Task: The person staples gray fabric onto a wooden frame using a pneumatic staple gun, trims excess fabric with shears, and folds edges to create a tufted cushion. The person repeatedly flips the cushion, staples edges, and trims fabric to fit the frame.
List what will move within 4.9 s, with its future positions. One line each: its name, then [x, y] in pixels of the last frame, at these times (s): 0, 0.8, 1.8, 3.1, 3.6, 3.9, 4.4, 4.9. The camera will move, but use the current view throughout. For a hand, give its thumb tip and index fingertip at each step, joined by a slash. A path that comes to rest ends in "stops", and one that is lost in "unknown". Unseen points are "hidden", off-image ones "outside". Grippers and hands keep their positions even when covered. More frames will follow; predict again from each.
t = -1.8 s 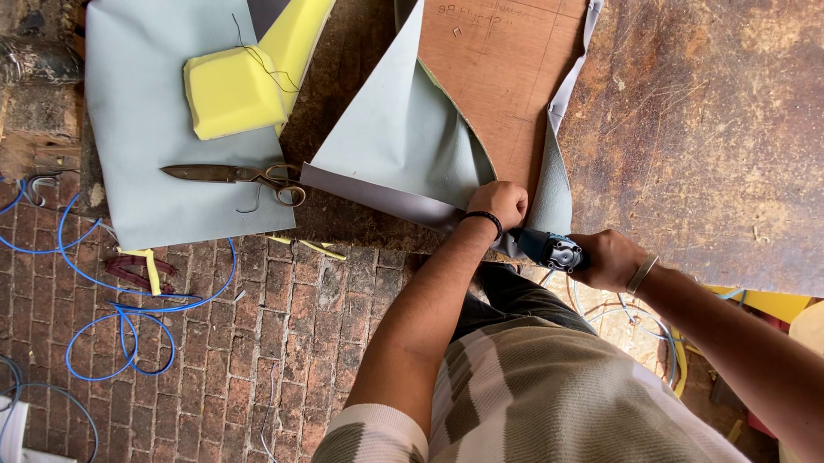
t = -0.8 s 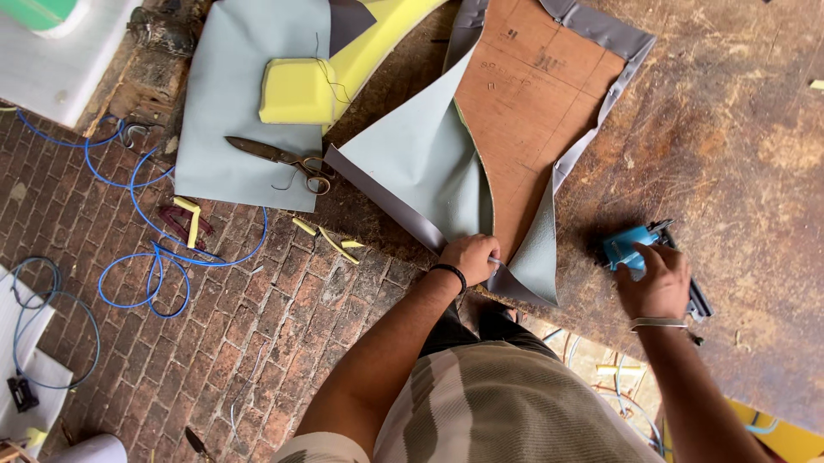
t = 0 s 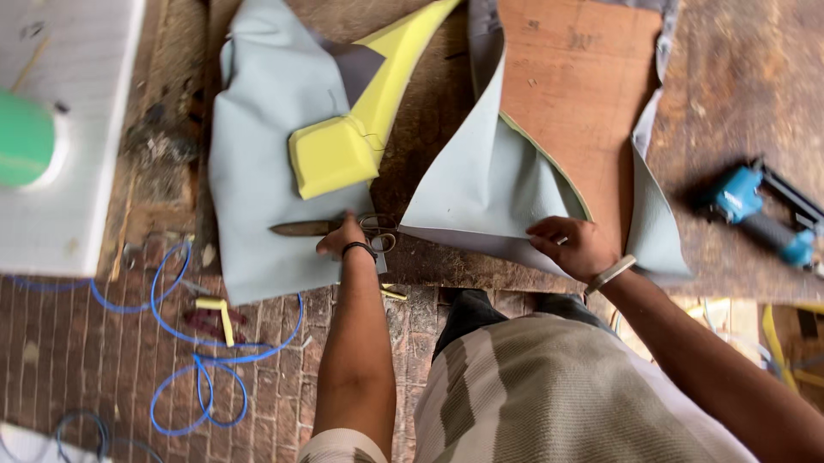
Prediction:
large metal shears: [335, 229] [688, 213] [785, 286] [687, 171] [618, 273] [596, 300] [583, 302] [577, 321]
wooden panel covered in gray fabric: [560, 129] [533, 123] [533, 123] [503, 151] [555, 151] [542, 151] [542, 160] [537, 159]
left hand: [348, 214]/[328, 235] [621, 250]/[618, 239] [667, 254]/[685, 254] [550, 287]/[549, 291] [500, 317]/[469, 326] [520, 340]/[517, 343] [517, 348]/[514, 352] [522, 351]/[524, 356]
right hand: [531, 241]/[530, 232] [571, 299]/[581, 278] [663, 320]/[627, 295] [672, 197]/[673, 186] [652, 257]/[649, 257] [628, 258]/[643, 251] [610, 245]/[628, 228] [599, 265]/[616, 250]

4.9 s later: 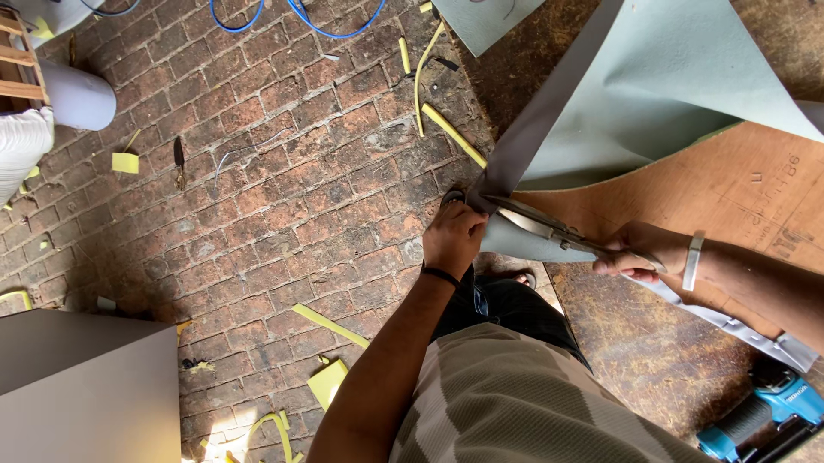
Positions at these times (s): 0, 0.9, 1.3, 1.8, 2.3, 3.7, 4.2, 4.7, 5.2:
large metal shears: [566, 238] [568, 233] [561, 233] [552, 225] [550, 243] [503, 258] [499, 245] [496, 241] [553, 242]
wooden panel covered in gray fabric: [676, 174] [671, 169] [672, 171] [673, 165] [678, 174] [701, 191] stops
small gray fabric scrap: hidden hidden hidden hidden hidden hidden hidden [464, 238] [424, 171]
left hand: [482, 218]/[479, 221] [480, 221]/[479, 222] [481, 220]/[477, 225] [475, 218]/[473, 218] [464, 205]/[453, 208] [456, 210]/[451, 232] [455, 218]/[443, 241] [455, 219]/[439, 240] [424, 205]/[411, 193]
right hand: [597, 264]/[620, 273] [607, 262]/[639, 268] [597, 260]/[621, 268] [587, 260]/[623, 260] [578, 288]/[578, 300] [492, 305]/[498, 325] [499, 281]/[493, 302] [495, 277]/[492, 298] [529, 285]/[525, 294]

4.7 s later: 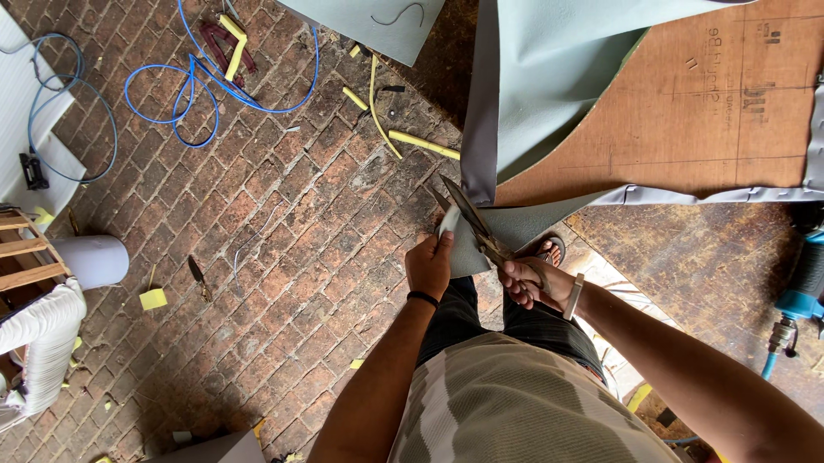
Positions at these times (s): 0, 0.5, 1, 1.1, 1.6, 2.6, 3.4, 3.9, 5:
large metal shears: [487, 242] [539, 221] [697, 101] [703, 92] [725, 95] stops
wooden panel covered in gray fabric: [650, 103] [655, 104] [655, 92] [656, 90] [657, 88] [639, 117] [638, 113] [636, 105] [682, 101]
small gray fabric scrap: [463, 247] [403, 207] [430, 161] stops
left hand: [449, 232]/[445, 257] [417, 232]/[401, 226] [474, 205]/[472, 201] [475, 202]/[473, 200] [487, 196]/[485, 192] [485, 198]/[489, 192] [492, 198]/[492, 192] [504, 198]/[492, 190] [513, 182]/[509, 170]
right hand: [509, 268]/[517, 286] [544, 260]/[545, 269] [672, 141]/[687, 150] [686, 139]/[705, 137] [526, 211]/[526, 185] [510, 197]/[500, 189] [521, 202]/[516, 188] [532, 192]/[525, 188] [743, 265]/[806, 270]

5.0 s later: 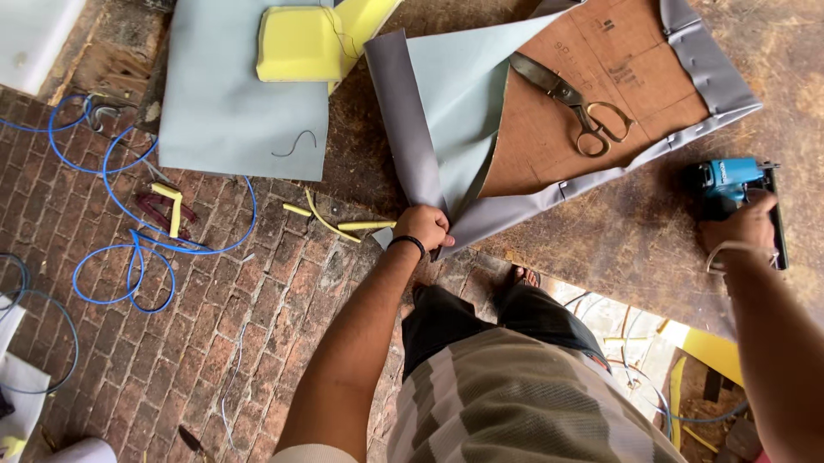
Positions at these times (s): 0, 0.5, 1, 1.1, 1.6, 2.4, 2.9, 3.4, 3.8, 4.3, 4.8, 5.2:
blue pneumatic staple gun: [740, 195] [480, 272] [459, 267] [456, 263] [465, 255] [721, 220] outside stops
large metal shears: [573, 100] [573, 100] [573, 100] [573, 100] [573, 100] [573, 100] [592, 87] [627, 113] [753, 149] [772, 131] stops
wooden panel covered in gray fabric: [547, 116] [532, 118] [532, 131] [529, 128] [535, 122] [543, 107] [554, 98] [551, 98] [560, 92] [557, 46] [585, 114] [567, 117]
left hand: [452, 239]/[443, 231] [463, 238]/[456, 225] [465, 240]/[458, 230] [466, 239]/[459, 229] [464, 227]/[458, 227] [536, 217]/[510, 213] [550, 216]/[526, 217] [551, 219]/[526, 223] [541, 202]/[527, 212] [561, 140]/[565, 138] [575, 108]/[605, 63] [567, 107]/[552, 99]
right hand: [692, 212]/[747, 192] [506, 309]/[511, 287] [481, 309]/[491, 291] [479, 307]/[490, 290] [483, 299]/[497, 284] [656, 254]/[689, 221] [603, 162]/[606, 128] [641, 150]/[648, 147] [726, 195]/[735, 200] [588, 200]/[614, 132] [686, 176]/[672, 136] [649, 56]/[673, 38]

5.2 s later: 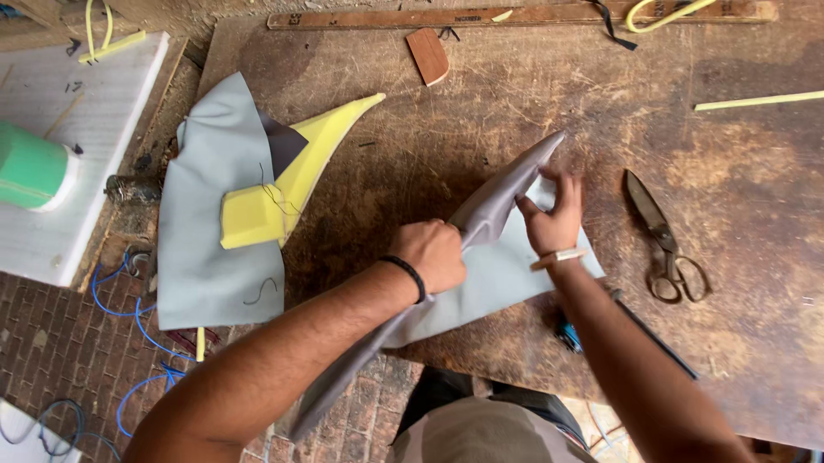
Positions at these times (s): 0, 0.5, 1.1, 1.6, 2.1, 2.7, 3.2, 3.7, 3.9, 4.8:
blue pneumatic staple gun: [586, 337] [586, 337] [586, 337] [586, 337] [578, 292] [532, 170] [518, 180] [486, 195] [477, 197] [394, 261]
wooden panel covered in gray fabric: [457, 264] [444, 266] [437, 256] [412, 261] [412, 261] [412, 260] [411, 260] [411, 262] [410, 262] [391, 267]
left hand: [448, 261]/[440, 251] [480, 190]/[487, 184] [495, 195]/[506, 169] [481, 195]/[504, 160] [482, 199]/[505, 164] [481, 201]/[506, 163] [496, 183]/[506, 163] [493, 183]/[505, 164] [493, 184]/[505, 163] [368, 210]/[404, 222]
right hand: [517, 194]/[535, 174] [506, 192]/[492, 195] [495, 207]/[502, 216] [539, 281]/[546, 272] [570, 330]/[614, 318] [534, 198]/[539, 209] [517, 213]/[526, 223] [484, 237]/[493, 247] [475, 242]/[483, 250] [406, 315]/[415, 304]

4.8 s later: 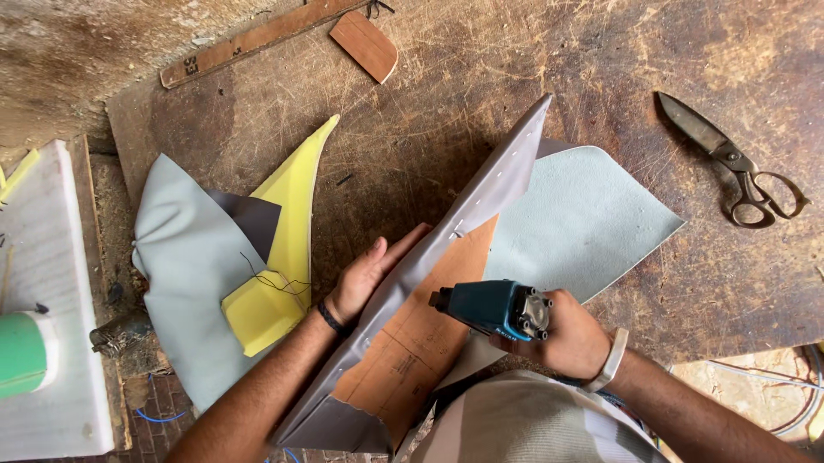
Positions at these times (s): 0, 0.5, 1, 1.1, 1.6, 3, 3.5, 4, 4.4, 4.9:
blue pneumatic staple gun: [496, 309] [492, 288] [525, 233] [527, 231] [521, 253] [521, 266] [617, 259] [737, 255] [739, 248] [723, 257]
large metal shears: [731, 158] [731, 158] [731, 158] [731, 158] [731, 158] [731, 158] [731, 158] [731, 158] [731, 158] [717, 139]
wooden panel covered in gray fabric: [438, 289] [431, 301] [430, 293] [433, 293] [434, 301] [445, 291] [437, 310] [444, 387] [463, 235] [443, 230]
left hand: [386, 236]/[426, 230] [444, 251]/[455, 204] [445, 253]/[453, 195] [446, 254]/[452, 195] [450, 278]/[440, 209] [422, 312]/[421, 225] [408, 316]/[370, 288] [392, 356]/[358, 307] [566, 242]/[560, 218] [565, 308]/[550, 309]
right hand: [495, 345]/[496, 326] [491, 313]/[497, 293] [516, 257]/[530, 261] [515, 259]/[526, 264] [509, 279]/[519, 279] [512, 307]/[523, 306] [637, 299]/[630, 254] [735, 291]/[728, 243] [734, 290]/[727, 254] [701, 176]/[715, 148]

